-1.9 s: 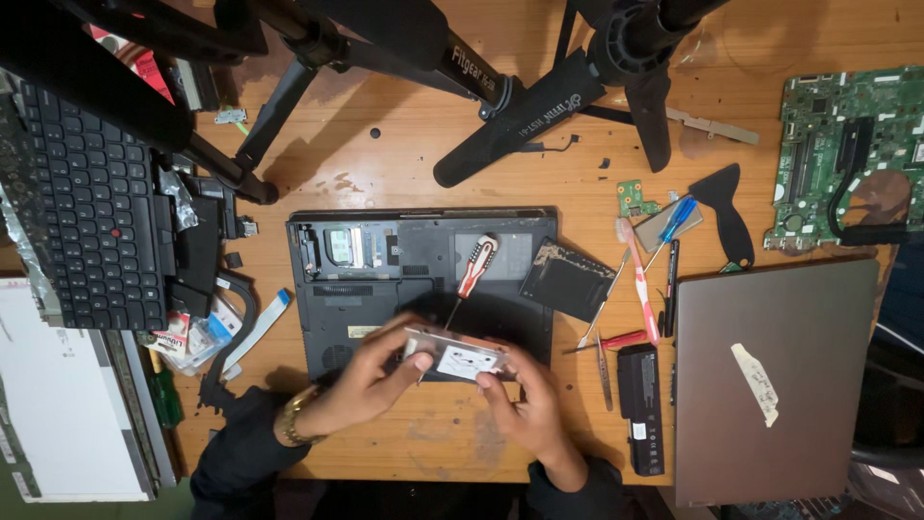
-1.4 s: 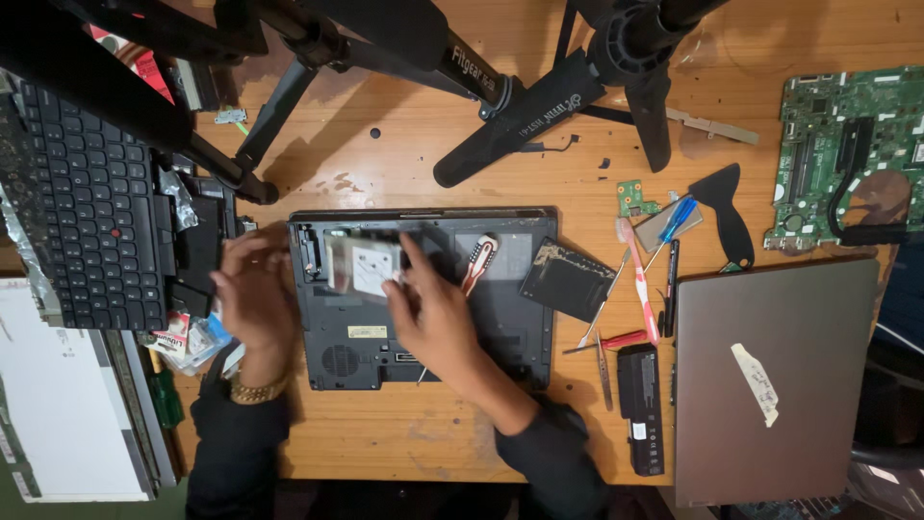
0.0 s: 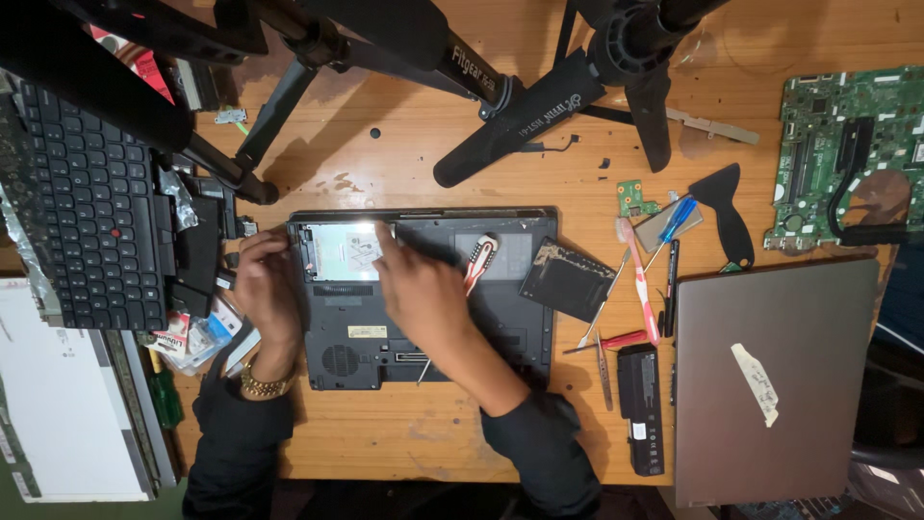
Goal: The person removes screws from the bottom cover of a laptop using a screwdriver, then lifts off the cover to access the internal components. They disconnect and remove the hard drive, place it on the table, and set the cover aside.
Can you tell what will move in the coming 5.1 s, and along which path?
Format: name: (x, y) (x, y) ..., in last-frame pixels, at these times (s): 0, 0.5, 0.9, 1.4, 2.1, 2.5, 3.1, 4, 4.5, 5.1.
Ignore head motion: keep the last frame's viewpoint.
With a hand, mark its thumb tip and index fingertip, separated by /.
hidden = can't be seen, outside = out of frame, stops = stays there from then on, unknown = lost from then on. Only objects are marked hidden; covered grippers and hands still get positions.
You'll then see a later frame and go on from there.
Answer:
red and white screwdriver: (474, 274) (474, 274) (474, 274) (454, 275) (473, 272) stops
black drive bay cover: (567, 280) (567, 280) (567, 280) (567, 280) (567, 280) (567, 280) (567, 280) (578, 280) (621, 234) (598, 233)
thin metal pry tool: (603, 302) (603, 302) (603, 302) (603, 302) (603, 302) (603, 302) (603, 302) (599, 308) (631, 315) (446, 334)
pink toothbrush: (640, 280) (640, 280) (640, 280) (640, 280) (640, 280) (640, 280) (640, 280) (640, 280) (660, 280) (661, 284)
left hand: (258, 264)/(282, 245) (354, 270)/(280, 208) (349, 267)/(264, 203) (343, 264)/(263, 204) (338, 261)/(267, 206) (333, 260)/(272, 205) (320, 259)/(287, 210) (321, 258)/(300, 223) (321, 257)/(298, 223) (284, 253)/(273, 216)
right hand: (378, 262)/(383, 222) (412, 295)/(394, 243) (360, 309)/(378, 248) (354, 298)/(359, 245) (369, 259)/(385, 213) (360, 255)/(383, 212) (457, 307)/(433, 279) (589, 318)/(607, 325) (628, 345)/(636, 342) (430, 319)/(424, 308)

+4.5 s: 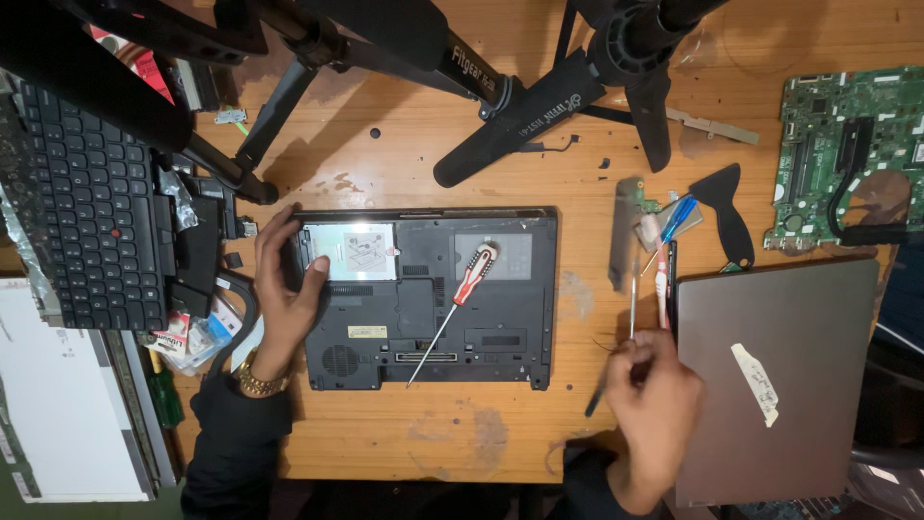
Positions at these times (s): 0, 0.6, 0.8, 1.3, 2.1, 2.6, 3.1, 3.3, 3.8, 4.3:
black drive bay cover: (622, 234) (599, 234) stops
thin metal pry tool: (632, 315) (447, 334) (412, 295) (415, 280) (433, 281) (417, 281) (420, 274) (434, 275) (400, 284) hidden
left hand: (322, 257)/(299, 223) (286, 253)/(274, 217) (283, 253)/(271, 219) (284, 251)/(280, 221) (294, 251)/(284, 223) (356, 272)/(331, 230) (356, 275)/(344, 238) (366, 289)/(377, 259) (382, 298)/(390, 272) (393, 293)/(405, 281)
right hand: (629, 345)/(637, 342) (431, 319)/(425, 309) (408, 282)/(410, 274) (397, 286)/(403, 271) (451, 291)/(457, 285) (403, 318)/(406, 312) (429, 290)/(431, 287) (444, 277)/(447, 271) (396, 306)/(397, 301) (360, 307)/(385, 289)

